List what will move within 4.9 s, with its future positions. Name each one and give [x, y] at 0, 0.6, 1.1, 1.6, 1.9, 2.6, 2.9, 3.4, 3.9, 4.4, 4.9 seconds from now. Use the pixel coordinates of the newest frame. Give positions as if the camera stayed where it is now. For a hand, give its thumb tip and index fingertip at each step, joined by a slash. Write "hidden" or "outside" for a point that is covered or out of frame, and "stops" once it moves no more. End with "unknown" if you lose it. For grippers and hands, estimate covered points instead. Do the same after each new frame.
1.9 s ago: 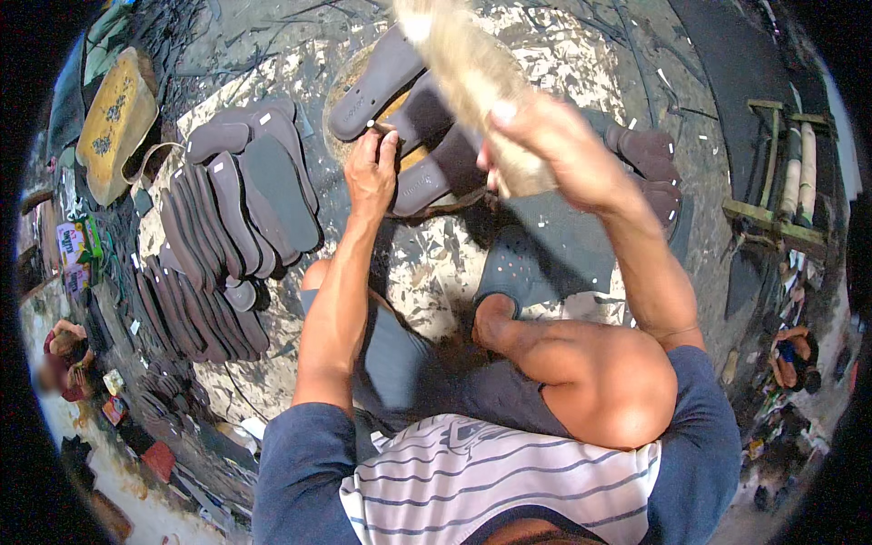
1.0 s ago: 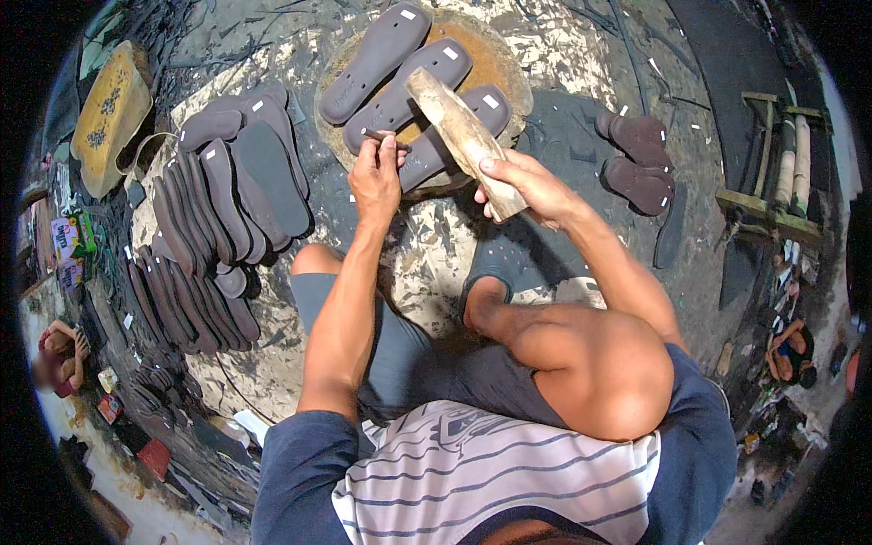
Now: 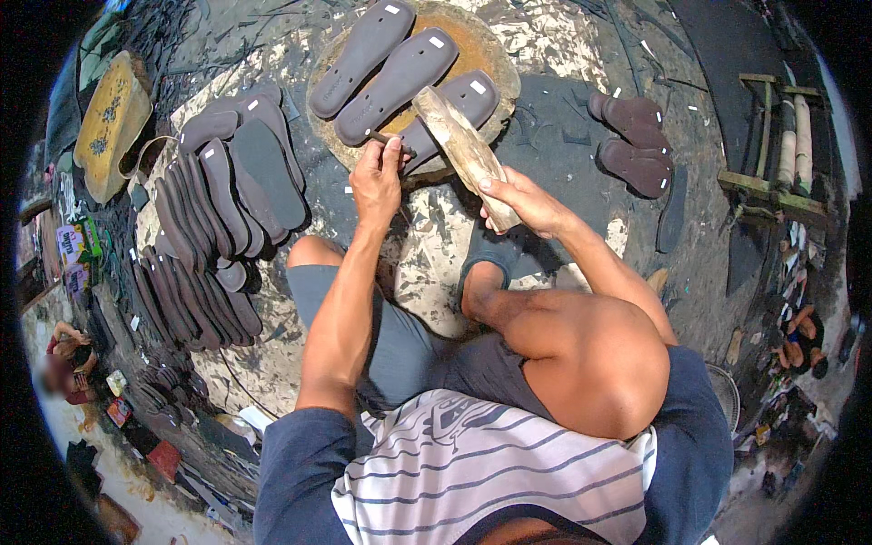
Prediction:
wooden block mallet: [465, 155] [665, 214] [459, 161] [544, 86] [496, 77] [471, 115] [467, 118] [487, 111] [547, 101] [531, 87] [478, 100]
thin metal hole punch: [388, 142] [417, 144] [385, 150] [502, 150] [473, 143] [459, 181] [457, 183] [465, 175] [507, 151] [495, 149] [437, 126]
gray sandal sole: [450, 117] [450, 117] [450, 117] [416, 76] [362, 41] hidden hidden hidden hidden hidden hidden
gray sandal sole: hidden hidden hidden hidden hidden hidden hidden [214, 122] [426, 83] [435, 109] [430, 116]
left hand: [395, 139]/[398, 141] [421, 153]/[414, 145] [402, 160]/[398, 160] [400, 132]/[390, 86] [352, 101]/[337, 55] [275, 184]/[245, 166] [176, 231]/[155, 234] [243, 169]/[205, 140] [394, 134]/[405, 92] [420, 156]/[418, 122] [451, 125]/[453, 125]
right hand: [483, 181]/[476, 184] [524, 208]/[517, 160] [478, 195]/[472, 191] [525, 131]/[532, 116] [488, 123]/[491, 108] [472, 152]/[471, 142] [469, 156]/[468, 145] [482, 154]/[483, 139] [533, 134]/[529, 129] [519, 124]/[517, 114] [485, 135]/[480, 123]

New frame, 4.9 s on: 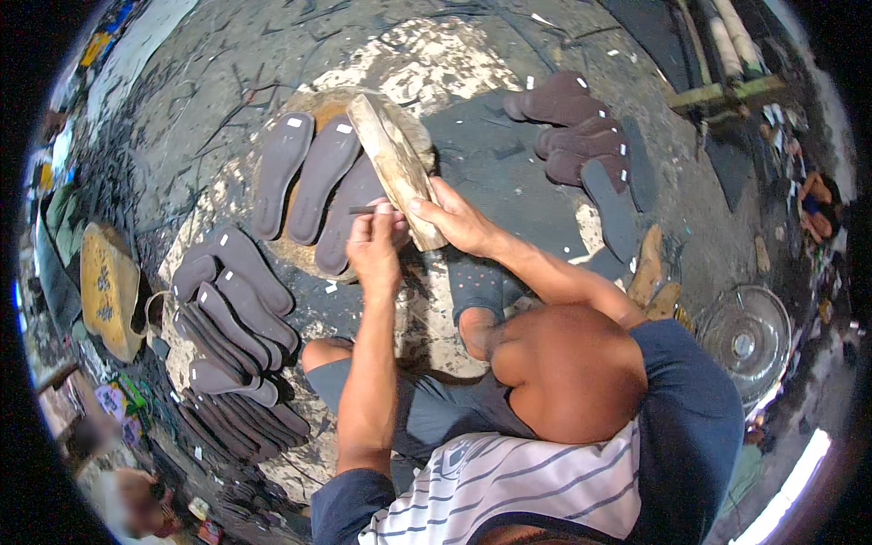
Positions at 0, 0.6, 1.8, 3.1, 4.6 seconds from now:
wooden block mallet: [395, 169] [429, 164] [417, 154] [337, 15] [319, 160]
thin metal hole punch: [371, 210] [352, 168] [320, 141] [269, 143] [247, 201]
left hand: [381, 204]/[385, 201] [361, 166]/[362, 169] [322, 141]/[325, 144] [278, 143]/[279, 143] [245, 197]/[254, 196]
right hand: [413, 200]/[409, 186] [443, 186]/[441, 188] [440, 168]/[439, 179] [330, 21]/[325, 46] [336, 176]/[340, 176]

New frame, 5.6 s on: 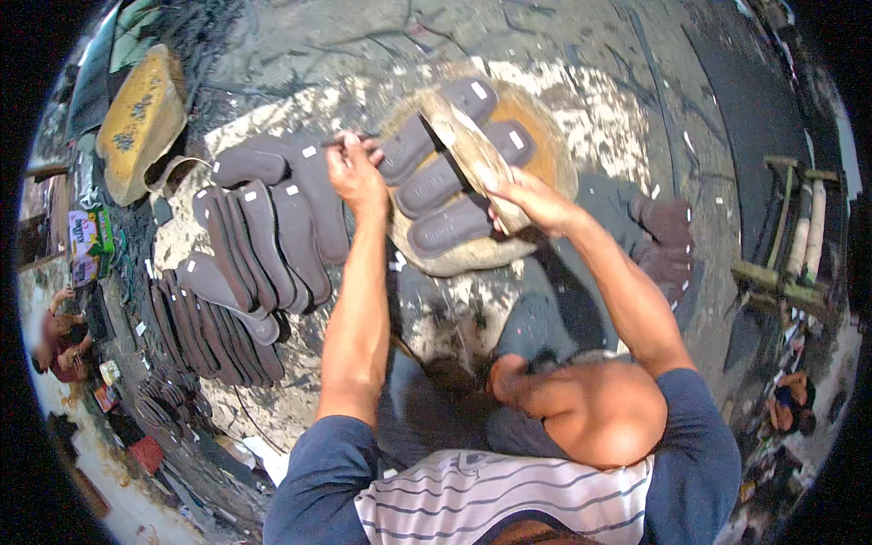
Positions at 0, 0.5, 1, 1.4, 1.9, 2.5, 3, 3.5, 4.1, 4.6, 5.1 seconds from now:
wooden block mallet: [474, 158] [477, 152] [436, 155] [472, 160] [618, 135] [492, 185] [548, 159] [499, 210] [525, 196] [481, 234] [503, 242]
thin metal hole punch: [349, 142] [392, 135] [391, 145] [391, 152] [401, 153] [404, 155] [417, 171] [421, 165] [421, 192] [427, 204] [433, 216]
left hand: [363, 130]/[368, 130] [398, 141]/[397, 138] [413, 154]/[409, 144] [389, 150]/[397, 150] [411, 160]/[407, 156] [404, 165]/[408, 165] [429, 179]/[426, 175] [421, 174]/[418, 169] [434, 200]/[431, 196] [448, 212]/[443, 200] [440, 214]/[440, 215]
right hand: [486, 174]/[482, 182] [491, 170]/[488, 184] [473, 200]/[482, 186] [492, 178]/[486, 189] [614, 119]/[569, 104] [510, 213]/[502, 217] [565, 180]/[538, 186] [514, 234]/[505, 236] [550, 226]/[532, 232] [519, 277]/[518, 246] [519, 270]/[510, 271]

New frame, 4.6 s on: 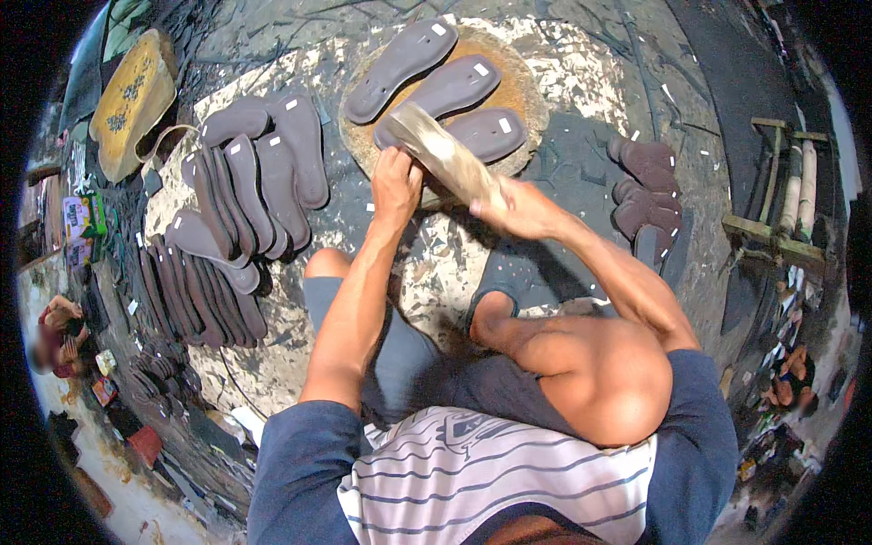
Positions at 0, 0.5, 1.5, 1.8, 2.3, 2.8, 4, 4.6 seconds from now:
wooden block mallet: [447, 158] [476, 178] [486, 187] [521, 144] [550, 121] [505, 104] [502, 122] [562, 128]
thin metal hole punch: [400, 148] [406, 158] [377, 148] [503, 225] [512, 180] hidden hidden [519, 176]
gray sandal sole: [474, 138] [474, 138] [474, 138] [474, 138] [457, 97] [612, 131] hidden hidden
gray sandal sole: hidden hidden hidden hidden hidden hidden [345, 82] [460, 106]
left hand: [420, 154]/[415, 143] [412, 155]/[414, 158] [390, 148]/[397, 157] [486, 213]/[479, 183] [414, 138]/[412, 87] [554, 166]/[540, 95] [336, 148]/[317, 102] [425, 172]/[426, 134]
right hand: [488, 195]/[486, 171] [494, 203]/[487, 210] [504, 214]/[494, 209] [518, 200]/[524, 180] [536, 159]/[537, 147] [497, 166]/[501, 152] [489, 163]/[496, 148] [548, 158]/[543, 152]

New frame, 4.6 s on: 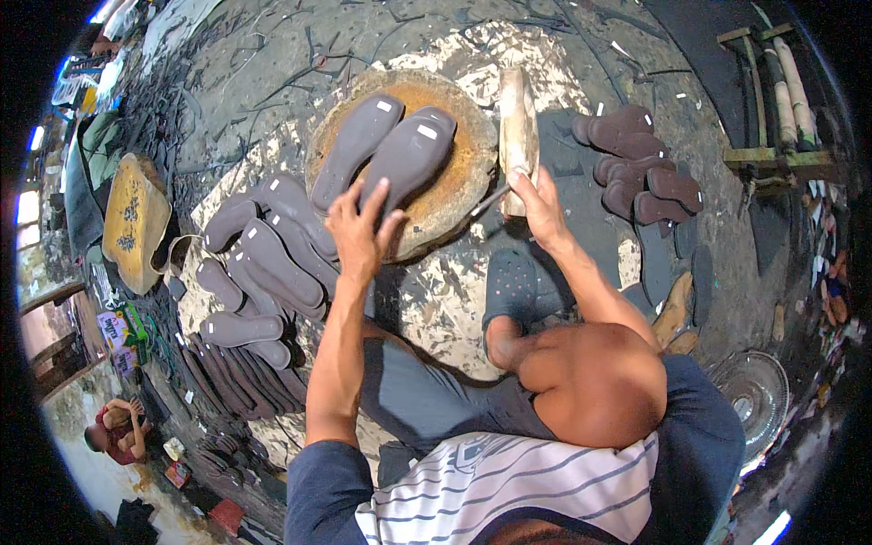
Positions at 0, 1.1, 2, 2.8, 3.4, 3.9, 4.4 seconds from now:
wooden block mallet: [518, 139] [471, 164] [718, 182] [496, 185] [487, 130] [450, 113] [459, 144]
thin metal hole punch: [490, 202] [441, 199] [445, 163] [358, 145] [398, 119] [414, 120] [339, 118]
gray sandal sole: [405, 159] [424, 205] stops
left hand: [402, 225]/[390, 192] [456, 198]/[455, 192] [448, 178]/[444, 169] [372, 143]/[375, 143] [406, 123]/[405, 124] [419, 139]/[414, 133] [342, 113]/[351, 121]
right hand: [512, 176]/[509, 169] [485, 199]/[481, 188] [577, 197]/[574, 140] [513, 202]/[502, 206] [510, 142]/[500, 156] [473, 157]/[469, 154] [475, 161]/[475, 169]

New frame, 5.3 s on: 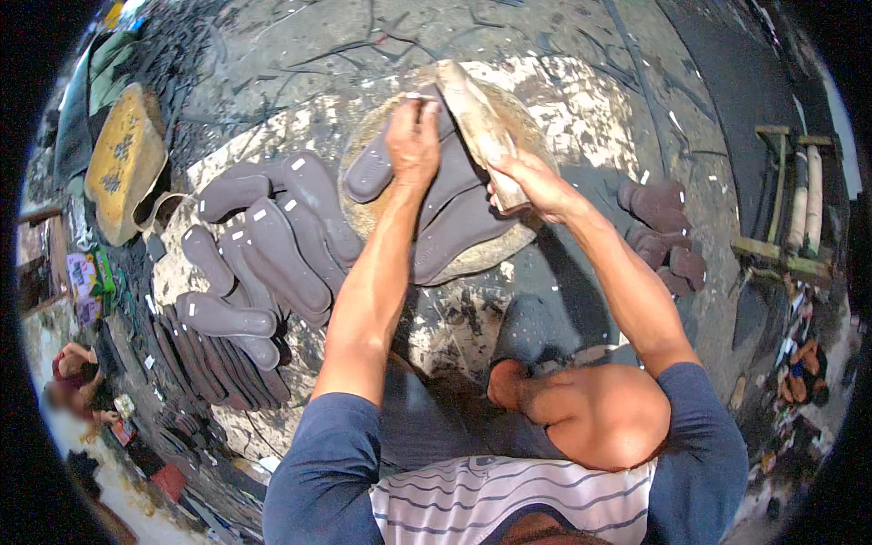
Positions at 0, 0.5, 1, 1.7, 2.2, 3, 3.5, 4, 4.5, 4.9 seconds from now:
wooden block mallet: [481, 136] [451, 137] [453, 149] [437, 156] [443, 166] [453, 181] [538, 147] [477, 215] [476, 209] [687, 220]
thin metal hole punch: [421, 98] [340, 164] [349, 149] [364, 150] [365, 160] [374, 190] [378, 184] [366, 194] [396, 197] [400, 198]
left hand: [419, 108]/[413, 103] [352, 155]/[363, 158] [353, 147]/[357, 149] [367, 159]/[363, 154] [376, 162]/[378, 162] [371, 185]/[377, 183] [393, 189]/[392, 187] [385, 188]/[383, 183] [405, 200]/[404, 197] [414, 204]/[410, 198]
right hand: [492, 156]/[486, 165] [460, 166]/[466, 157] [461, 167]/[456, 170] [449, 185]/[447, 189] [456, 185]/[457, 193] [473, 197]/[470, 205] [539, 143]/[512, 169] [495, 233]/[491, 237] [497, 225]/[488, 232] [719, 223]/[602, 137]

